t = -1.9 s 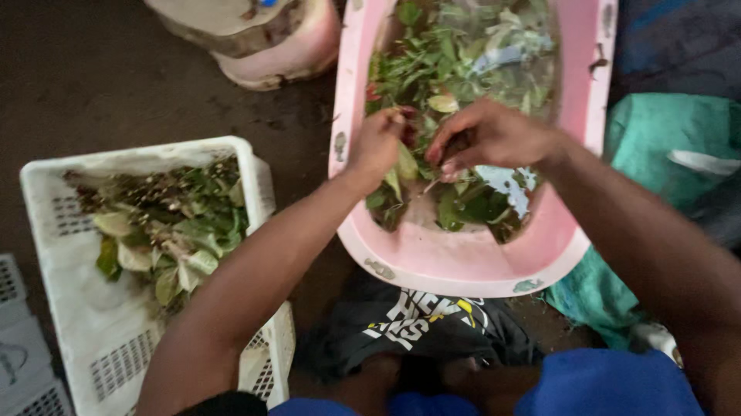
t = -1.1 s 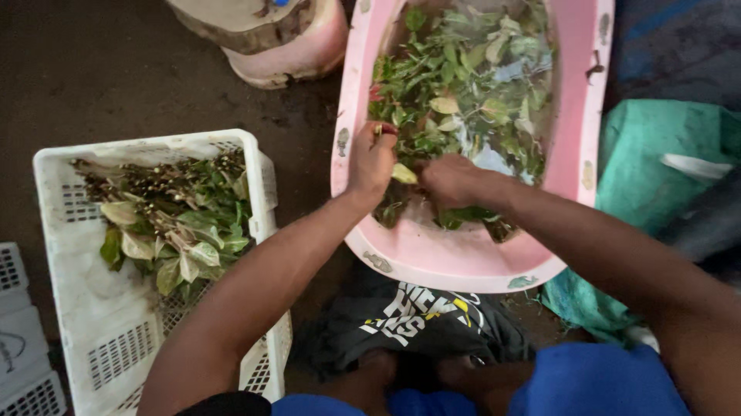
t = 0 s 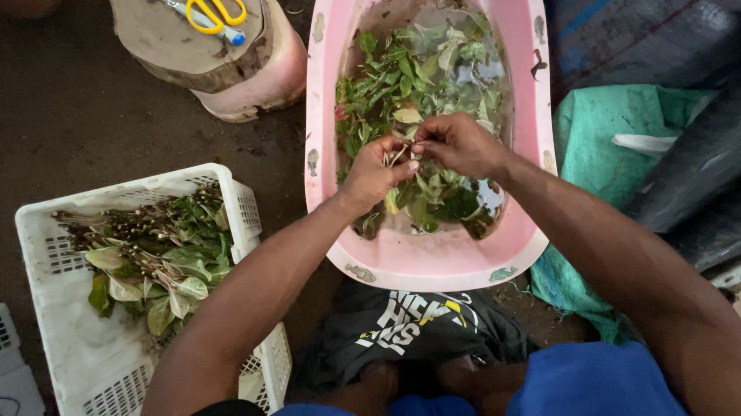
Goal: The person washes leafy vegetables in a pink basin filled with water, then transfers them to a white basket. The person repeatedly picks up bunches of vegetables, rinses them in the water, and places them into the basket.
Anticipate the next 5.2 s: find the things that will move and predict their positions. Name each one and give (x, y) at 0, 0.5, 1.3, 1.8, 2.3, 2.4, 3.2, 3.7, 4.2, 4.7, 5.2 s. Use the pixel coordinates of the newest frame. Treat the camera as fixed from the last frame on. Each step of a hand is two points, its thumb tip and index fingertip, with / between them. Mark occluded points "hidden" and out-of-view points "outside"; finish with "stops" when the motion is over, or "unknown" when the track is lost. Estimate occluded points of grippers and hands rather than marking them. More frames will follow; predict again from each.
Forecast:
bunch of leafy green stems: (397, 176) (388, 180) (410, 168) (403, 168) (396, 154) (397, 156) (400, 167) (391, 170) (368, 171) (391, 180) (383, 184)
left hand: (417, 166)/(416, 150) (399, 162)/(405, 162) (433, 147)/(433, 129) (426, 142)/(429, 134) (410, 119)/(410, 111) (411, 122)/(408, 117) (411, 134)/(416, 135) (402, 129)/(411, 140) (380, 134)/(382, 134) (415, 150)/(420, 147) (399, 149)/(403, 162)
right hand: (416, 150)/(418, 152) (433, 157)/(443, 154) (452, 130)/(448, 133) (459, 121)/(457, 122) (435, 155)/(435, 140) (433, 146)/(434, 135) (436, 138)/(431, 130) (412, 141)/(408, 136) (427, 189)/(419, 172) (431, 165)/(422, 159) (422, 153)/(417, 148)

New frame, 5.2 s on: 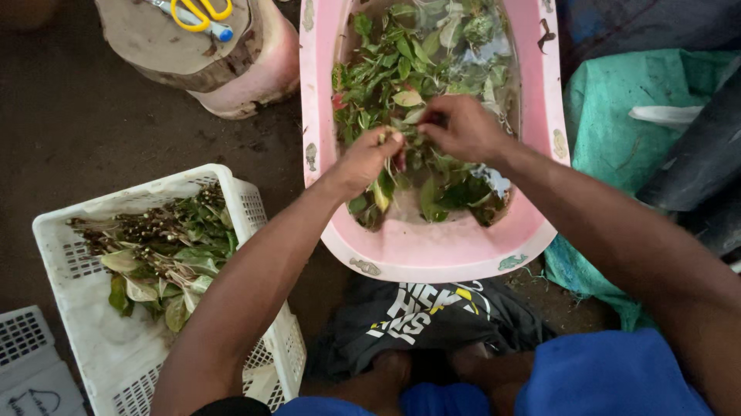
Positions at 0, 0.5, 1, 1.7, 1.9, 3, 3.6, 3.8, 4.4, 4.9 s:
left hand: (401, 136)/(406, 150) (397, 134)/(396, 130) (419, 144)/(419, 137) (418, 151)/(416, 142) (418, 149)/(420, 143) (420, 149)/(416, 141) (423, 146)/(419, 142) (420, 144)/(418, 141) (415, 146)/(412, 142) (394, 141)/(401, 136)
right hand: (425, 139)/(420, 135) (441, 155)/(441, 149) (427, 149)/(425, 153) (421, 140)/(424, 137) (421, 136)/(428, 135) (426, 140)/(427, 135) (428, 135)/(427, 132) (430, 126)/(432, 126) (419, 132)/(418, 130) (433, 137)/(436, 141)

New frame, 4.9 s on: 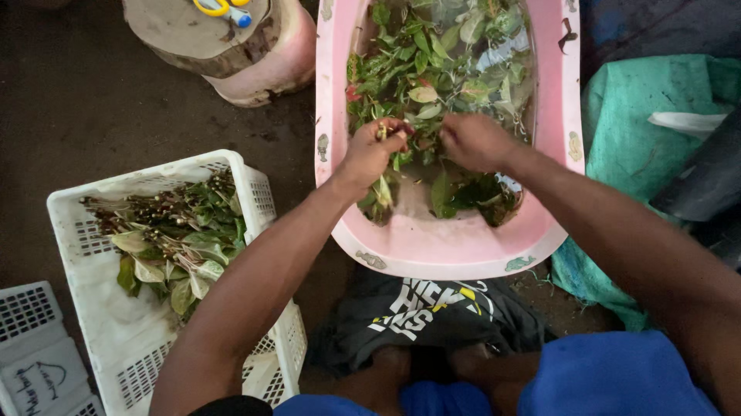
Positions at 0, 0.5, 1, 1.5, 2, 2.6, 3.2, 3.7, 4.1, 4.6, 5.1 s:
bunch of leafy green stems: (383, 169) (387, 165) (391, 166) (402, 156) (405, 156) (406, 160) (404, 173) (402, 189) (382, 157) (396, 159) (402, 160)
left hand: (406, 136)/(413, 132) (405, 132)/(402, 131) (412, 146)/(413, 124) (431, 139)/(419, 124) (434, 140)/(426, 132) (428, 133)/(426, 127) (426, 142)/(432, 138) (426, 171)/(431, 166) (386, 114)/(394, 120) (422, 138)/(421, 119) (422, 128)/(423, 124)
right hand: (445, 134)/(448, 138) (438, 147)/(434, 143) (436, 149)/(432, 146) (441, 118)/(436, 126) (436, 119)/(442, 129) (438, 121)/(436, 116) (452, 96)/(451, 116) (443, 113)/(443, 122) (475, 126)/(469, 116) (446, 133)/(442, 134) (429, 137)/(433, 145)

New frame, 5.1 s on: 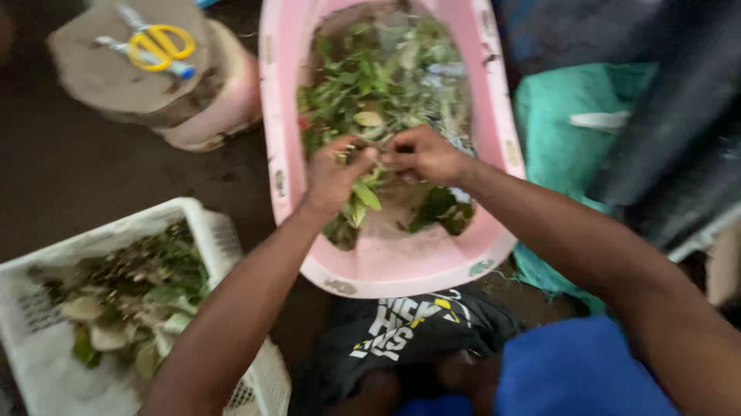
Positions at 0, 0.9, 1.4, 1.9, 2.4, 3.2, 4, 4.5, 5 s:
bunch of leafy green stems: (360, 185) (364, 152) (354, 145) (372, 140) (372, 143) (386, 138) (378, 167) (387, 167) (366, 151)
left hand: (374, 152)/(374, 148) (368, 118)/(373, 120) (361, 99)/(364, 97) (385, 100)/(382, 101) (391, 110)/(395, 105) (415, 115)/(407, 93) (385, 131)/(388, 130) (374, 117)/(393, 123) (374, 100)/(388, 105)
right hand: (382, 160)/(387, 166) (415, 104)/(439, 75) (416, 123)/(411, 114) (425, 105)/(420, 97) (425, 115)/(423, 114) (423, 86)/(412, 119) (465, 62)/(457, 93) (461, 97)/(456, 126) (417, 146)/(430, 150)

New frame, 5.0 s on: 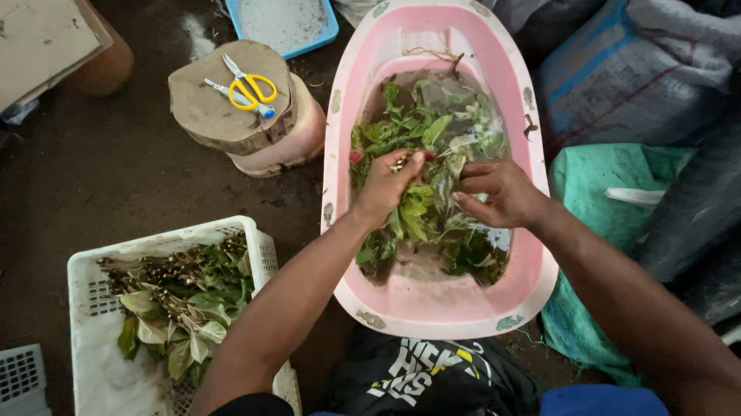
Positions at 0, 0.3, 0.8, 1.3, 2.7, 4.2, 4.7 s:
bunch of leafy green stems: (409, 196) (423, 203) (405, 205) (409, 211) (392, 211) (410, 222) (404, 223)
left hand: (423, 154)/(434, 159) (447, 167)/(451, 166) (419, 166)/(416, 177) (425, 191)/(427, 183) (400, 176)/(402, 175) (425, 194)/(430, 198) (420, 188)/(426, 195)
right hand: (457, 198)/(469, 203) (455, 212)/(456, 203) (479, 211)/(478, 200) (477, 210)/(480, 196) (461, 204)/(452, 194) (441, 167)/(445, 175) (429, 185)/(429, 177)

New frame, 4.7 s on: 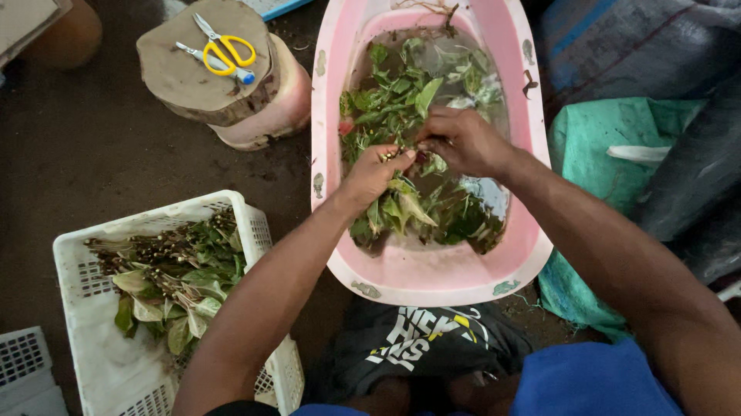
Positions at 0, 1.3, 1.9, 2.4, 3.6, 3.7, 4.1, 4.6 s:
bunch of leafy green stems: (398, 192) (390, 183) (405, 180) (401, 184) (401, 185) (401, 187) (380, 175) (387, 183)
left hand: (414, 154)/(420, 162) (405, 151)/(406, 145) (424, 147)/(423, 139) (416, 149)/(417, 151) (405, 143)/(410, 145) (416, 159)/(416, 153) (374, 133)/(379, 128) (403, 157)/(400, 149)
right hand: (423, 150)/(422, 141) (479, 163)/(479, 159) (432, 150)/(432, 149) (450, 117)/(448, 114) (419, 153)/(416, 155) (415, 158)/(415, 161) (461, 110)/(450, 101) (440, 125)/(441, 125)

